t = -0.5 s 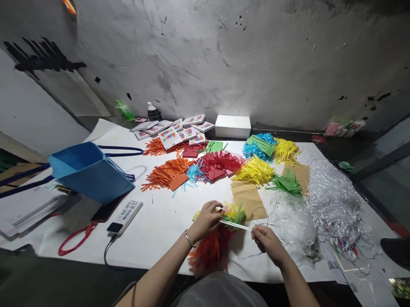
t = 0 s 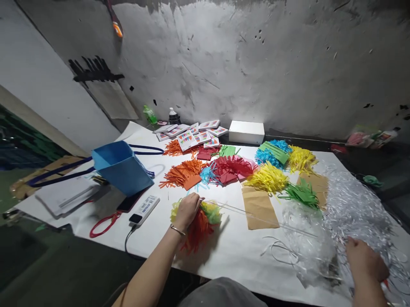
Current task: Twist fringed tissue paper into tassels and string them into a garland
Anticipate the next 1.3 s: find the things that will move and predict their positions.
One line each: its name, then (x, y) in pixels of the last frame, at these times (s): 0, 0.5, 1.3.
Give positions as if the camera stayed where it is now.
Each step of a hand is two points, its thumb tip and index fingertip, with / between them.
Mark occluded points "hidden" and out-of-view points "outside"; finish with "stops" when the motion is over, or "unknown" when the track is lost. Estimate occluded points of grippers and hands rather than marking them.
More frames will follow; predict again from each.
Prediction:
multicolored tissue tassel garland on white ribbon: (196, 224) (215, 244) (215, 244)
left hand: (203, 199)/(201, 205) (226, 223)/(226, 222) (228, 225)/(231, 227)

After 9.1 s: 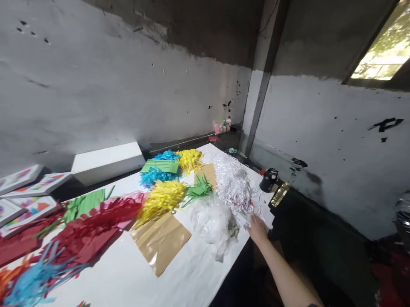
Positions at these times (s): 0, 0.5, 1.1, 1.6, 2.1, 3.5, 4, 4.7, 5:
white printed tassel garland packaging box: (255, 215) (256, 216) (243, 225) (278, 256) (244, 257) (239, 268) (238, 268) (269, 303) outside
right hand: (250, 226)/(248, 218) (253, 224)/(249, 228) (261, 225)/(254, 222) (293, 266)/(284, 254) (278, 306)/(278, 282) outside/(259, 296) outside outside/(282, 295) (266, 288)/(261, 265)

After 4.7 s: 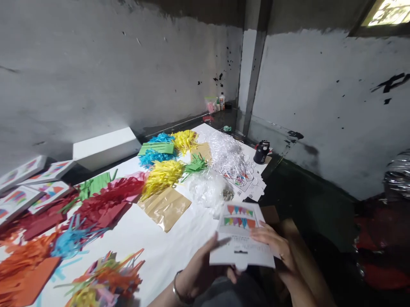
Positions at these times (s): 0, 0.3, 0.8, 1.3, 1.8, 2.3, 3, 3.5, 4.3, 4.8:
white printed tassel garland packaging box: (242, 235) (223, 242) (210, 239) (213, 236) (190, 241) outside outside (140, 269) (100, 272) (99, 268)
left hand: (217, 233)/(235, 245) (207, 232)/(212, 215) (198, 234)/(210, 226) (199, 222)/(208, 220) (184, 237)/(192, 239) (121, 305)/(137, 285) (128, 306)/(126, 278) (151, 258)/(132, 244) (65, 282)/(86, 269) (40, 290)/(72, 266)
right hand: (264, 242)/(257, 233) (241, 227)/(240, 214) (226, 217)/(219, 215) (258, 216)/(255, 218) (210, 232)/(198, 221) outside outside (141, 250)/(139, 255) (142, 234)/(153, 210) (111, 257)/(123, 237)

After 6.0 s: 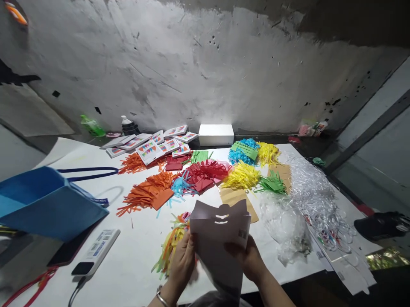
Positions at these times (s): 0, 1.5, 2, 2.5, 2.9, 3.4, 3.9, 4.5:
white printed tassel garland packaging box: (220, 252) (226, 241) (225, 241) (230, 240) (227, 247) (228, 250) stops
left hand: (194, 235)/(202, 230) (210, 231)/(210, 219) (206, 233)/(213, 226) (210, 233)/(215, 227) (203, 234)/(205, 223) (200, 242)/(198, 236) (200, 235)/(200, 234) (201, 236)/(201, 237)
right hand: (225, 243)/(227, 235) (234, 249)/(228, 239) (250, 237)/(238, 233) (244, 236)/(243, 232) (247, 239)/(246, 241) (253, 244)/(260, 241) (258, 236)/(263, 240) (255, 236)/(255, 235)

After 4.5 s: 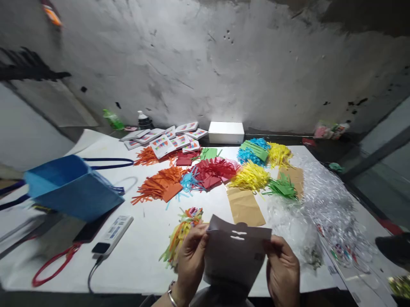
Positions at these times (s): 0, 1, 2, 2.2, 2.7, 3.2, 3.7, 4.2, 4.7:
white printed tassel garland packaging box: (234, 255) (227, 260) (229, 256) (227, 255) (233, 256) (235, 263) (235, 267) (228, 266) (222, 264)
left hand: (207, 236)/(207, 236) (202, 241)/(201, 247) (211, 238)/(211, 246) (208, 232)/(210, 237) (209, 233)/(208, 243) (214, 235)/(222, 232) (215, 241)/(226, 238) (221, 236)/(235, 231) (226, 240)/(237, 228)
right hand: (263, 242)/(263, 241) (260, 253)/(258, 254) (260, 244)/(255, 233) (258, 248)/(252, 235) (262, 240)/(253, 232) (265, 242)/(260, 229) (271, 250)/(257, 250) (245, 248)/(239, 226) (247, 236)/(239, 224)

